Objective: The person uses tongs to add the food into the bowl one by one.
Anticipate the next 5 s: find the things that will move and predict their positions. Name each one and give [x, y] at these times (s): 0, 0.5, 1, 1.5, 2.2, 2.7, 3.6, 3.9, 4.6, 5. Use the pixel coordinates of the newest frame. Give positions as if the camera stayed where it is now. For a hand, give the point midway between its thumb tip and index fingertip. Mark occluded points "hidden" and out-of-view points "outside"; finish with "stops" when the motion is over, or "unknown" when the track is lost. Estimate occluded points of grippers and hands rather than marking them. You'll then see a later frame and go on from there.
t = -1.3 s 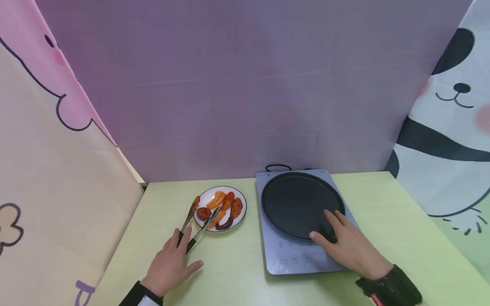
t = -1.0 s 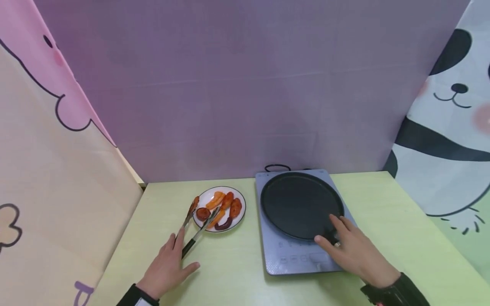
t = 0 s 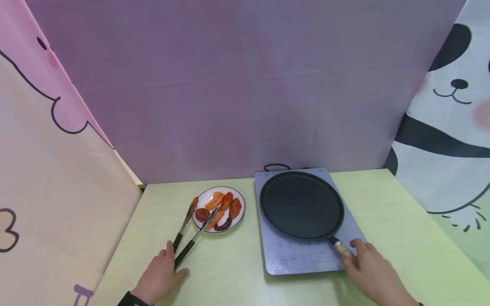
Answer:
metal tongs with black grips: [190, 233] [190, 234] [190, 232] [191, 230] [193, 223] [191, 218] [196, 213] [197, 212] [195, 210] [200, 208]
orange pork belly strip: [214, 201] [214, 201] [214, 201] [214, 201] [214, 201] [214, 201] [215, 199] [215, 199] [214, 194] [219, 190]
left hand: [180, 257] [178, 257] [182, 249] [183, 247] [186, 229] [186, 223] [190, 221] [191, 220] [190, 219] [195, 217]

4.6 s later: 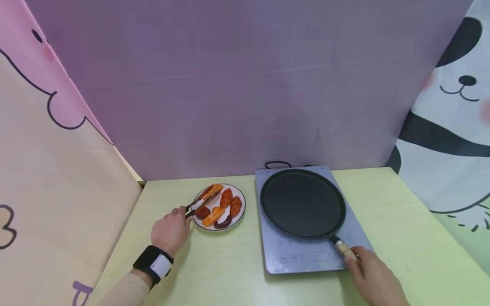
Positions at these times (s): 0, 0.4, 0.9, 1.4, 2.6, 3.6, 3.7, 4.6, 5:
metal tongs with black grips: [194, 207] [198, 205] [227, 198] [255, 197] [287, 189] [287, 190] [286, 190] [271, 203] [260, 208]
orange pork belly strip: [214, 191] [219, 188] [251, 182] [279, 183] [305, 181] stops
left hand: [189, 217] [194, 214] [223, 207] [250, 205] [281, 195] [281, 196] [281, 196] [266, 206] [254, 217]

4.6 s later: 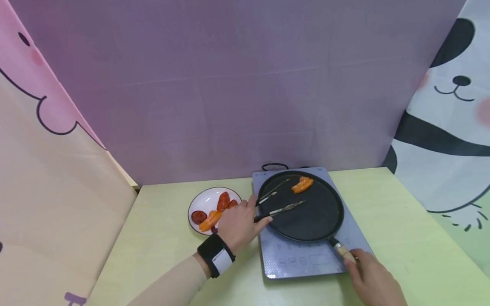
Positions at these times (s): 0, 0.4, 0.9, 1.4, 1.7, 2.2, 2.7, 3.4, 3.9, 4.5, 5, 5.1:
metal tongs with black grips: [268, 206] [257, 211] [236, 218] [219, 220] [215, 221] [212, 220] [207, 219] [204, 217] [203, 215] stops
left hand: [263, 209] [251, 220] [231, 229] [215, 231] [211, 231] [205, 229] [201, 230] [200, 228] [199, 223] stops

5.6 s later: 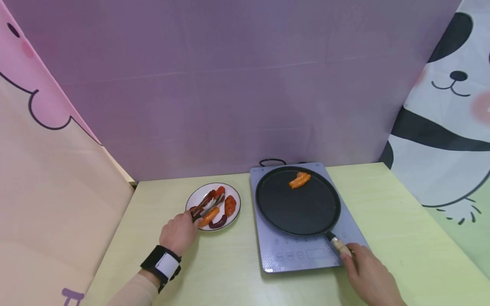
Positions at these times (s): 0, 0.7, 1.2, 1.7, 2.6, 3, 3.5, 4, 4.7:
metal tongs with black grips: [200, 210] [200, 209] [206, 205] [227, 199] [255, 195] [258, 195] [258, 195] [257, 195] [252, 203]
red glazed chicken wing: [219, 193] [220, 189] [230, 182] [252, 178] [277, 180] stops
left hand: [197, 221] [197, 220] [204, 217] [225, 211] [252, 204] [255, 204] [254, 205] [254, 204] [245, 215]

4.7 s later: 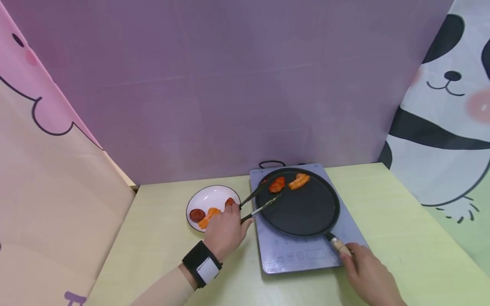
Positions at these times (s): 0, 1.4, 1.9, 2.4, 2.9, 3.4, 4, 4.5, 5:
metal tongs with black grips: [252, 204] [215, 220] [213, 220] [213, 219] [211, 215] stops
left hand: [245, 217] [210, 232] [208, 232] [208, 230] [207, 225] stops

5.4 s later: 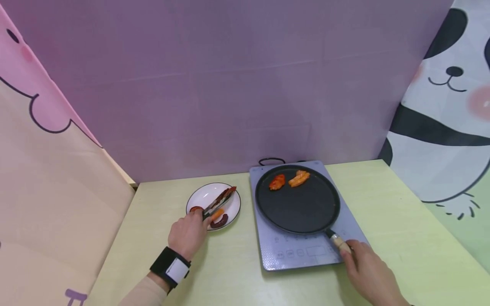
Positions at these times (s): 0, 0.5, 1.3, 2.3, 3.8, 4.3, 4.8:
metal tongs with black grips: [211, 211] [223, 206] [267, 203] [290, 193] [289, 197] [289, 198] [285, 202]
red glazed chicken wing: [230, 192] [246, 186] [291, 190] [308, 186] stops
left hand: [207, 221] [219, 218] [260, 213] [280, 193] [282, 203] [284, 204] [279, 208]

